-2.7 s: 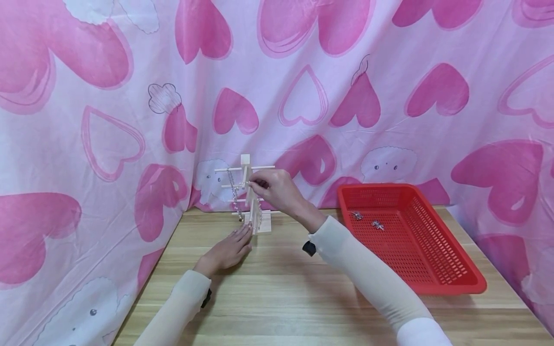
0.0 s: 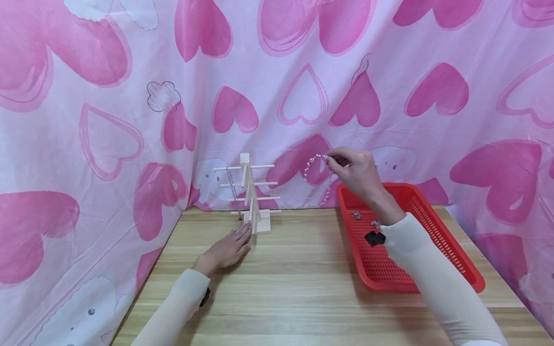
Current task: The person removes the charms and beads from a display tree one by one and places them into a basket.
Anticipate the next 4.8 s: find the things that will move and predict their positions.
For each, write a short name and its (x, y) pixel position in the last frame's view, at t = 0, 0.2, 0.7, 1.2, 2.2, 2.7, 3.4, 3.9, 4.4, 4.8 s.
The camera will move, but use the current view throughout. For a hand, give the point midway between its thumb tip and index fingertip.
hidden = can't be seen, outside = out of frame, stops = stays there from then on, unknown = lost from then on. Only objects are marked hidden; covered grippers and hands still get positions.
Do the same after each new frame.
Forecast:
white beaded necklace: (319, 180) (326, 179) (342, 180) (358, 184) (370, 207) (372, 213) (380, 216) (381, 219) (381, 224) (381, 224)
right hand: (327, 157) (336, 155) (355, 157) (373, 160) (384, 190) (386, 198) (398, 202) (401, 209) (399, 209) (381, 194)

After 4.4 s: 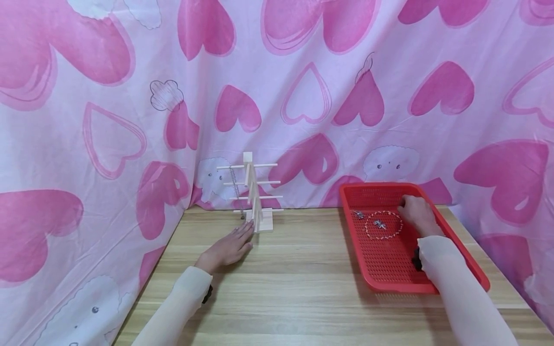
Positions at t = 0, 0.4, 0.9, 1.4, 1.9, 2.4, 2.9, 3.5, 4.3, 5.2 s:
left hand: (253, 237) (252, 237) (253, 236) (253, 236) (252, 236) (252, 235) (253, 235) (251, 230) (228, 183) (233, 175)
right hand: (402, 209) (384, 194) (331, 188) (290, 203) (265, 223) (265, 233) stops

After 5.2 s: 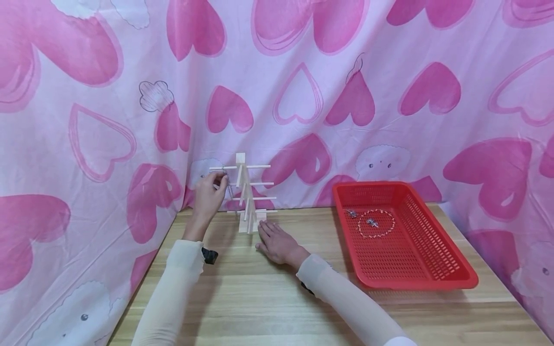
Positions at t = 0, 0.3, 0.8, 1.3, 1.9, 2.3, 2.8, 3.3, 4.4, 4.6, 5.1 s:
thin silver chain with pendant: (230, 192) (230, 193) (230, 194) (229, 194) (226, 194) (220, 193) (214, 194) (210, 195) (213, 199) (213, 200) (218, 201)
left hand: (226, 176) (225, 174) (225, 173) (224, 172) (220, 172) (214, 172) (205, 171) (200, 173) (201, 175) (202, 175) (206, 175)

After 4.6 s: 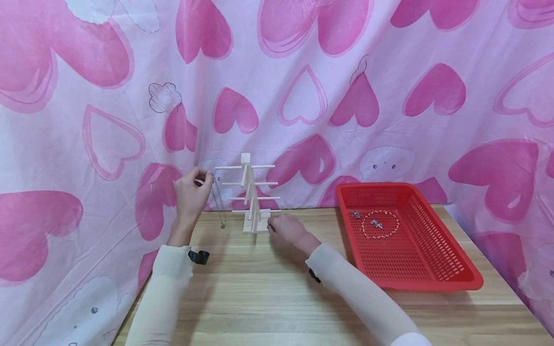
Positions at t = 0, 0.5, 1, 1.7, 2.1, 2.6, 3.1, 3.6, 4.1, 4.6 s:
thin silver chain with pendant: (218, 199) (224, 200) (231, 202) (251, 198) (268, 197) (292, 194) (317, 192) (334, 186) (355, 185) (370, 190)
left hand: (208, 175) (212, 174) (219, 173) (243, 169) (264, 165) (293, 160) (321, 156) (345, 150) (367, 150) (385, 150)
right hand: (272, 230) (281, 212) (290, 201) (319, 190) (346, 186) (381, 189) (416, 198) (434, 212) (433, 219) (430, 223)

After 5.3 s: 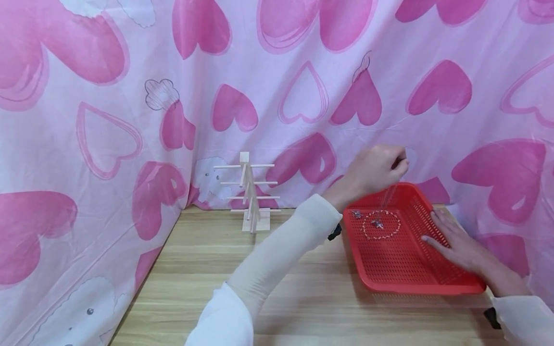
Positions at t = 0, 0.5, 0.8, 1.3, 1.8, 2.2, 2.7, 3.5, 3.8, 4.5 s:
thin silver chain with pendant: (388, 200) (396, 216) (399, 227) (396, 238) (395, 247) (392, 253) (390, 257) (393, 262) stops
left hand: (406, 164) (416, 188) (418, 198) (420, 217) (417, 230) (414, 240) (410, 251) (403, 260) (402, 262) (399, 254)

